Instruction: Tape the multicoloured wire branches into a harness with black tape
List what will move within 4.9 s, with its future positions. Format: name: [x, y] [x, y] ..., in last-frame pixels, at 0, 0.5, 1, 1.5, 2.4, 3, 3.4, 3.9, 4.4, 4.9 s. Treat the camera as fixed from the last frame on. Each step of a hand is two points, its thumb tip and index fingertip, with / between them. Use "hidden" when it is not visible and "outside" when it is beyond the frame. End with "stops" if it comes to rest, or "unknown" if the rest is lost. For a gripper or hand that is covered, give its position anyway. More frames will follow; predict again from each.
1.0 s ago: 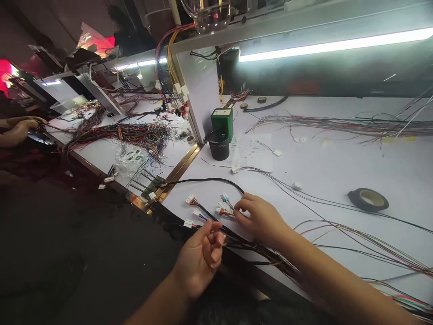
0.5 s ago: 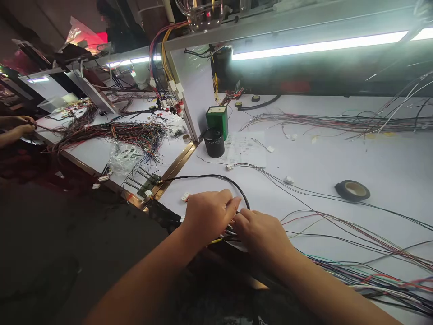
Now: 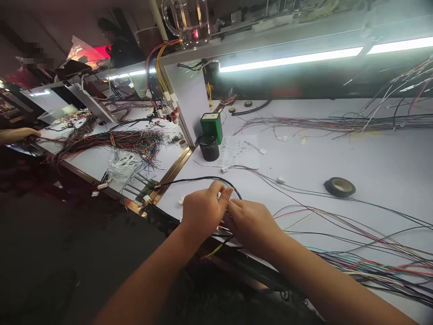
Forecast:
multicoloured wire harness: [230, 237] [228, 232] [239, 227] [244, 223] [219, 228] [230, 229] [236, 227] [242, 225] [260, 233] [262, 238]
black tape roll: [340, 187] [340, 187] [340, 187] [340, 187] [340, 187] [340, 187] [340, 187] [340, 187] [331, 184] [261, 211]
thin wire branch with white connector: [279, 189] [279, 189] [279, 189] [273, 180] [218, 213] [222, 209] [231, 205] [238, 196] [240, 197] [237, 196]
left hand: [229, 191]/[220, 194] [237, 202]/[234, 209] [225, 207]/[218, 217] [213, 199]/[210, 212] [207, 198]/[214, 201] [211, 193]/[215, 196] [221, 183]/[223, 190] [243, 210]/[247, 209] [244, 206]/[246, 209] [243, 204]/[248, 206]
right hand: [223, 215]/[227, 216] [228, 216]/[227, 222] [249, 224]/[240, 218] [233, 165]/[231, 165] [217, 212]/[219, 218] [228, 218]/[221, 218] [238, 216]/[232, 224] [241, 210]/[241, 223] [317, 190]/[315, 179] [272, 212]/[268, 205]

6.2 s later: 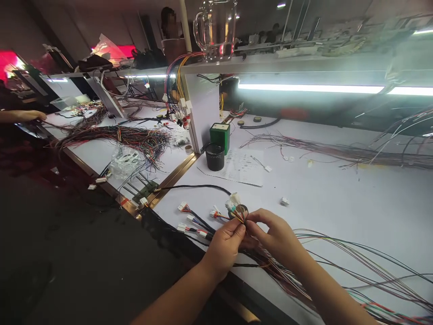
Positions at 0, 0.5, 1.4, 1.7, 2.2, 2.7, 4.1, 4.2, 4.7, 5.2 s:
multicoloured wire harness: [260, 257] [244, 249] [251, 254] [250, 251] [238, 251] [250, 261] [249, 258] [249, 257] [234, 253] [269, 281]
black tape roll: [237, 213] [229, 233] [241, 246] [245, 251] [256, 243] hidden [249, 256] [246, 256] [248, 261] [251, 251]
right hand: [249, 222]/[246, 221] [242, 231]/[243, 236] [242, 230]/[236, 212] [255, 242]/[246, 243] [255, 249]/[253, 230] [245, 236]/[245, 231] [257, 255]/[250, 246] [257, 261]/[250, 253] [254, 264]/[243, 248] [248, 236]/[237, 232]

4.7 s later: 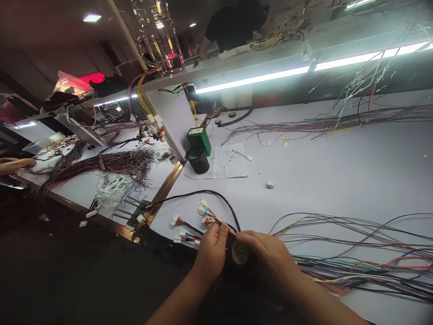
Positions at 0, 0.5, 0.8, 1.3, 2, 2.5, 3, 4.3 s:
multicoloured wire harness: [230, 248] [264, 264] [265, 265] [247, 253] [243, 248] [236, 244] [236, 244] [243, 244]
black tape roll: [240, 252] [242, 241] [239, 244] [236, 250] [244, 244] [255, 238] [256, 241] [252, 243]
left hand: [227, 225]/[232, 235] [246, 268]/[247, 270] [251, 272]/[255, 279] [248, 223]/[244, 231] [247, 217]/[243, 223] [243, 253]/[240, 241] [241, 246]/[239, 245] [241, 241]/[243, 242]
right hand: [251, 253]/[237, 241] [241, 228]/[230, 228] [223, 242]/[218, 237] [252, 256]/[246, 238] [253, 256]/[242, 238] [260, 244]/[253, 234] [258, 245]/[254, 238] [254, 240]/[255, 251]

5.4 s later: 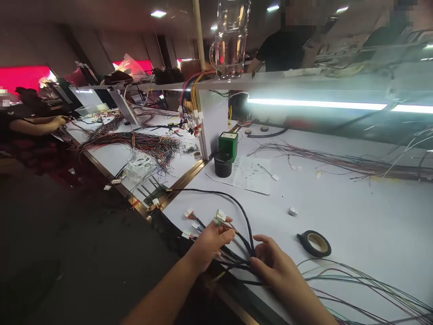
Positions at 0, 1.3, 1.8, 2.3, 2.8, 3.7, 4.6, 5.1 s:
multicoloured wire harness: [249, 262] [256, 263] [259, 256] [259, 260] [256, 259] [262, 265] [267, 253] [280, 261]
left hand: [232, 234]/[232, 225] [253, 212]/[246, 202] [240, 245]/[243, 244] [257, 210]/[247, 212] [250, 202]/[243, 212] [252, 214]/[258, 233] [266, 259]/[270, 246] [269, 260]/[276, 247]
right hand: [255, 260]/[253, 242] [252, 265]/[245, 256] [258, 255]/[249, 254] [254, 263]/[248, 253] [253, 255]/[259, 272] [270, 280]/[259, 264] [277, 269]/[268, 261] [297, 271]/[293, 273]

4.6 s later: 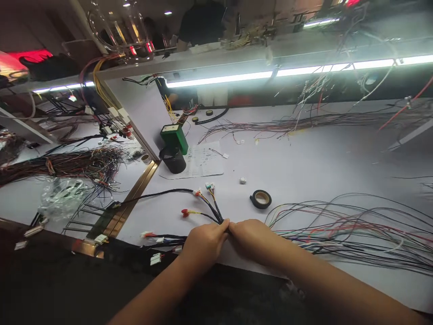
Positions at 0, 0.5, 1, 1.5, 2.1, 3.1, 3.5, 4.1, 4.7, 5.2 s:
multicoloured wire harness: [228, 229] [239, 230] [259, 232] [256, 233] [253, 232] [252, 232] [252, 233] [251, 230] [242, 231] [239, 232]
left hand: [226, 235]/[230, 222] [229, 235]/[235, 220] [230, 235]/[225, 235] [233, 237]/[229, 234] [234, 239]/[224, 239] [234, 241]/[225, 238] [234, 241]/[229, 237] [234, 234]/[225, 236] [236, 238]/[237, 223] [234, 238]/[234, 230]
right hand: [239, 237]/[232, 234] [253, 231]/[250, 234] [344, 235]/[323, 221] [307, 246]/[300, 251] [299, 238]/[305, 245] [289, 235]/[276, 235] [291, 239]/[283, 241] [284, 231]/[292, 237] [249, 237]/[252, 244] [247, 239]/[245, 237]

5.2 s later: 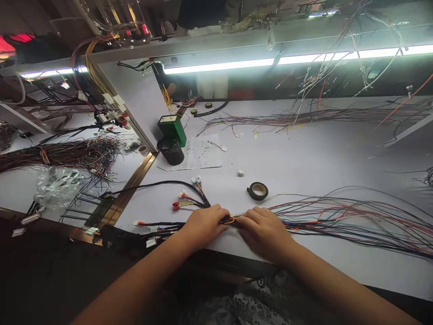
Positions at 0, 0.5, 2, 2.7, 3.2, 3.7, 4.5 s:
multicoloured wire harness: [234, 221] [230, 221] [250, 223] [256, 227] [248, 224] stops
left hand: [229, 227]/[230, 220] [229, 226]/[230, 219] [224, 225]/[219, 217] [263, 254]/[250, 218] [261, 296]/[267, 286] [247, 311]/[251, 300] [245, 309]/[248, 301]
right hand: [242, 227]/[240, 226] [230, 220]/[232, 220] unknown

